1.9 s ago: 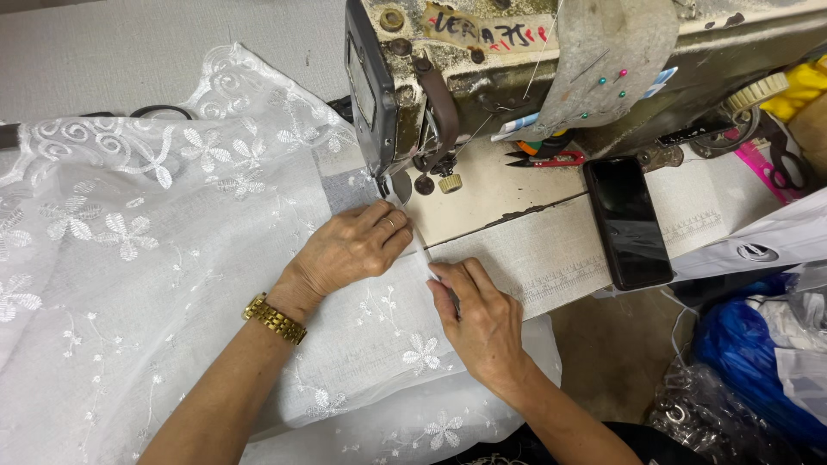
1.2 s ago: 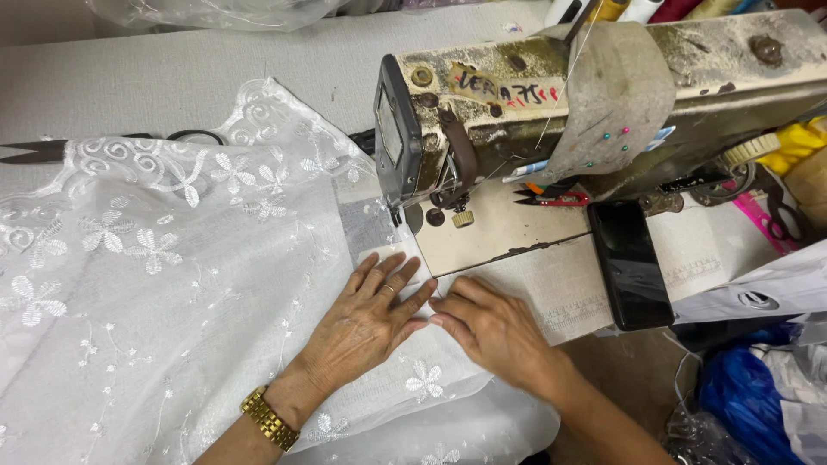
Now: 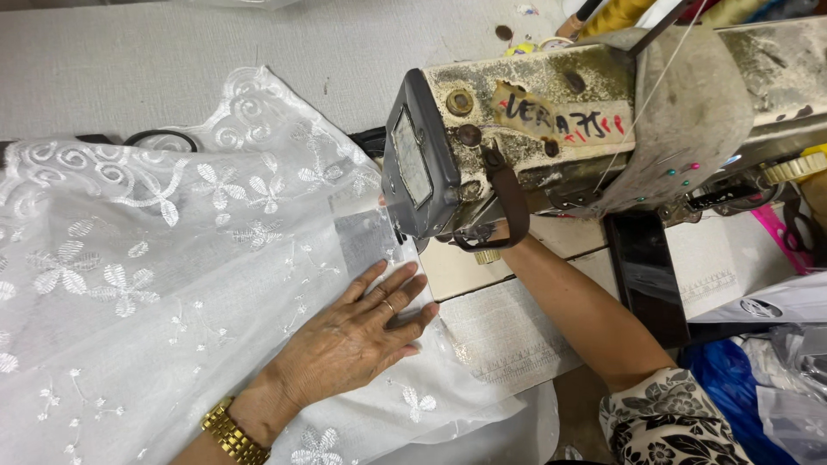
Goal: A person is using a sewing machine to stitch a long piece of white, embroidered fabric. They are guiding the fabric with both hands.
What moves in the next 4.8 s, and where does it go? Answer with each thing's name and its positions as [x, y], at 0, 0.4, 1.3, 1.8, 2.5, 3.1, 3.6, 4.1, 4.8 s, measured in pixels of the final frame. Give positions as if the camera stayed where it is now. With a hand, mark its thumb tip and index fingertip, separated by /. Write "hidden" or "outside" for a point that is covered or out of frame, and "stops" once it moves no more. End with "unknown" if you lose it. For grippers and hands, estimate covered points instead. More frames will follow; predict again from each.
white embroidered fabric: [213, 284] [204, 275] [190, 372] [199, 352] [171, 351] [210, 306] [207, 301] [207, 305] [222, 306]
left hand: [418, 349]/[433, 307] [406, 316]/[430, 278] outside/[158, 458] [402, 311]/[402, 302] [405, 278]/[411, 274] [411, 271]/[412, 270] [411, 270]/[402, 271] [382, 295]/[408, 276] [413, 321]/[417, 309]
right hand: [442, 207]/[446, 194] [420, 209]/[426, 188] [448, 406]/[440, 383] [433, 442]/[418, 442] [471, 288]/[454, 274] [419, 327]/[436, 306] [421, 323]/[428, 317] [425, 334]/[420, 315] [457, 361]/[463, 348]

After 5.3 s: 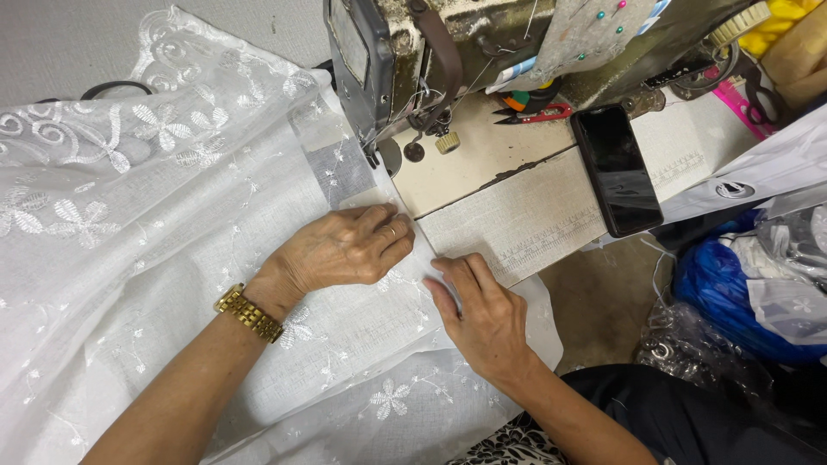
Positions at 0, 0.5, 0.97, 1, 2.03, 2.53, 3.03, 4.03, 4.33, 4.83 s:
white embroidered fabric: [207, 252] [203, 249] [155, 260] [152, 262] [171, 233] [167, 234] [155, 273] [203, 255] stops
left hand: [399, 238]/[399, 237] [392, 243]/[402, 240] [410, 287]/[426, 241] [413, 285]/[429, 238] [379, 240]/[394, 204] [358, 204]/[382, 177] unknown
right hand: [425, 279]/[432, 268] [435, 280]/[423, 276] [439, 339]/[425, 283] [441, 339]/[427, 282] [399, 306]/[397, 241] [377, 279]/[380, 218] [369, 258]/[372, 203] [449, 233]/[449, 214] [417, 258]/[432, 234] [432, 251]/[430, 241]

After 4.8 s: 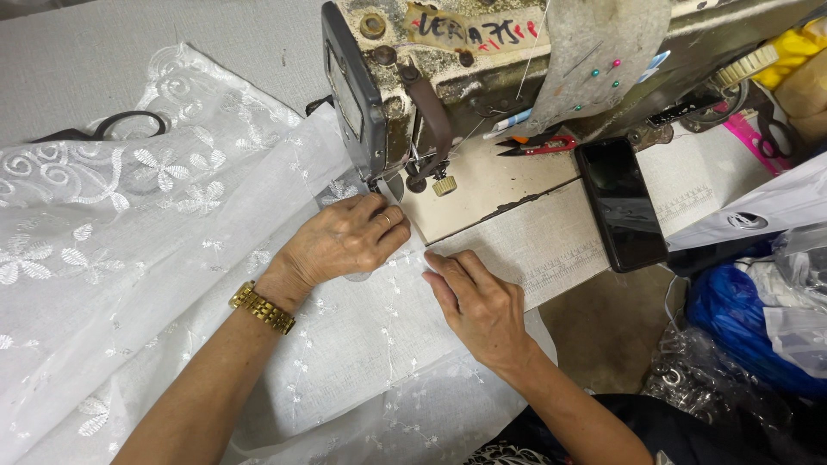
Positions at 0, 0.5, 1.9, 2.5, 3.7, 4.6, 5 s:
white embroidered fabric: [207, 271] [207, 268] [217, 270] [208, 268] [181, 245] [182, 279] [197, 280]
left hand: [399, 229]/[395, 230] [408, 276]/[407, 242] [413, 258]/[409, 259] [411, 291]/[420, 263] [389, 268]/[402, 237] unknown
right hand: [427, 271]/[425, 262] [436, 281]/[431, 266] [452, 300]/[451, 291] [437, 331]/[439, 303] [408, 360]/[403, 279] [373, 294]/[374, 235] [363, 276]/[376, 229]

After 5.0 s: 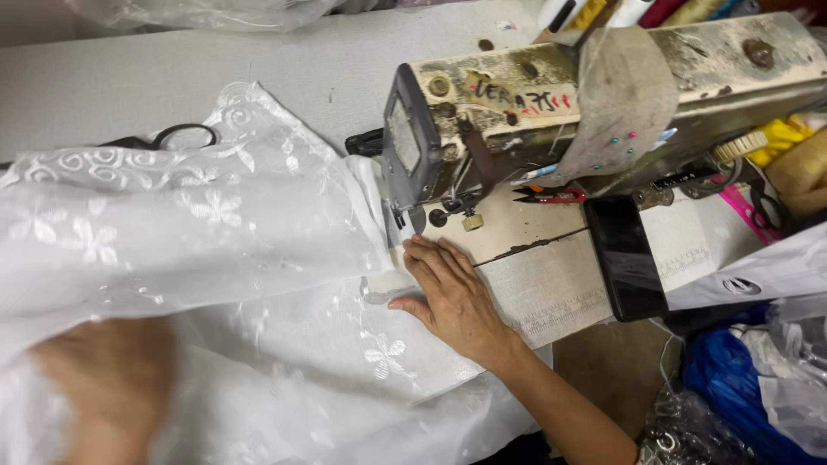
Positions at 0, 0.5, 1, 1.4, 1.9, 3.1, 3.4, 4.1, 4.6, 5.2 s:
white embroidered fabric: [233, 291] [243, 287] [243, 283] [243, 277] [246, 279] [258, 277] [253, 274] [251, 275] [236, 284] [230, 280]
left hand: [152, 281]/[142, 293] [419, 265]/[412, 257] [416, 257]/[422, 254] [420, 262]/[421, 258] [420, 284]/[421, 269] [432, 285]/[437, 284] [433, 285]/[433, 284] [434, 282]/[433, 286] [360, 243]/[367, 235] [429, 307]/[438, 265]
right hand: [388, 304]/[405, 261] [450, 277]/[441, 257] [433, 302]/[446, 282] [441, 297]/[442, 285] [445, 300]/[434, 292] [467, 327]/[462, 317] [477, 285]/[468, 276] [456, 303]/[448, 299] [452, 309]/[442, 297] [458, 319]/[447, 299]

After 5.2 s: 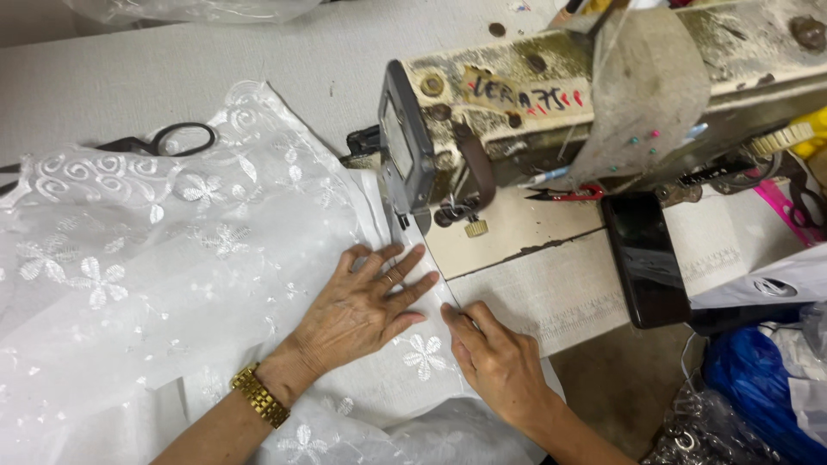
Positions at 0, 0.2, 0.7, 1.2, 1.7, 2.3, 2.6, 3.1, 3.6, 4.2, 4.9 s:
white embroidered fabric: [220, 291] [222, 274] [217, 265] [212, 293] [228, 294] [236, 292] [231, 285] [236, 290] [251, 284] [256, 283] [228, 266]
left hand: [426, 317]/[435, 273] [423, 310]/[433, 270] [401, 277]/[415, 240] [377, 359]/[353, 298] [412, 263]/[429, 253] [410, 257]/[427, 255] [420, 260]/[427, 257] [430, 310]/[429, 282] [429, 299]/[441, 292] [427, 288]/[441, 296] [426, 354]/[448, 309]
right hand: [458, 328]/[445, 308] [453, 326]/[441, 304] [433, 295]/[421, 277] [420, 279]/[410, 263] [422, 275]/[416, 266] [438, 305]/[443, 288] [445, 300]/[443, 286] [446, 314]/[440, 299] [468, 347]/[471, 327] [483, 339]/[470, 328] [451, 426]/[447, 345]

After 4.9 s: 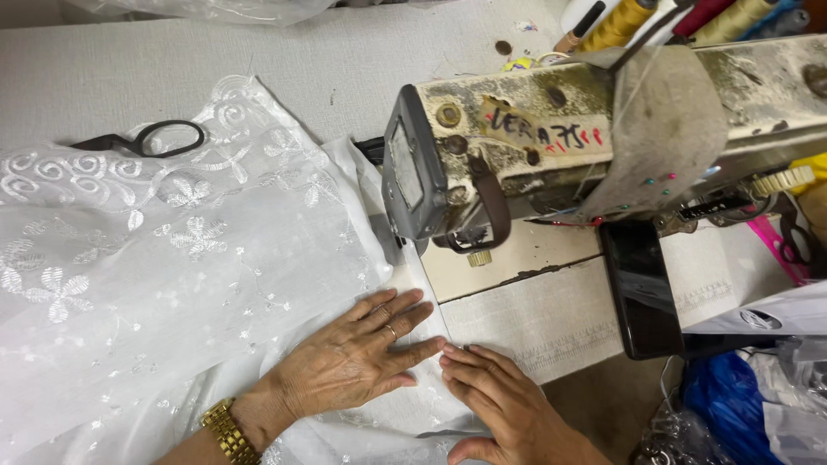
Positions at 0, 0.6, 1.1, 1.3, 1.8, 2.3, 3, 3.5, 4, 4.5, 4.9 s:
left hand: [419, 383]/[444, 338] [407, 345]/[432, 308] [404, 341]/[429, 306] [406, 346]/[432, 309] [406, 352]/[433, 313] [404, 347]/[430, 311] [403, 347]/[430, 307] [405, 366]/[434, 327] [408, 374]/[441, 331] [404, 347]/[436, 309] [401, 346]/[434, 309]
right hand: [443, 463]/[442, 376] [419, 431]/[425, 347] [413, 420]/[425, 347] [415, 422]/[426, 351] [416, 424]/[427, 352] [411, 419]/[423, 351] [418, 403]/[422, 347] [449, 362]/[440, 344] [439, 235]/[441, 204] [462, 239]/[464, 217] [461, 268]/[464, 246]

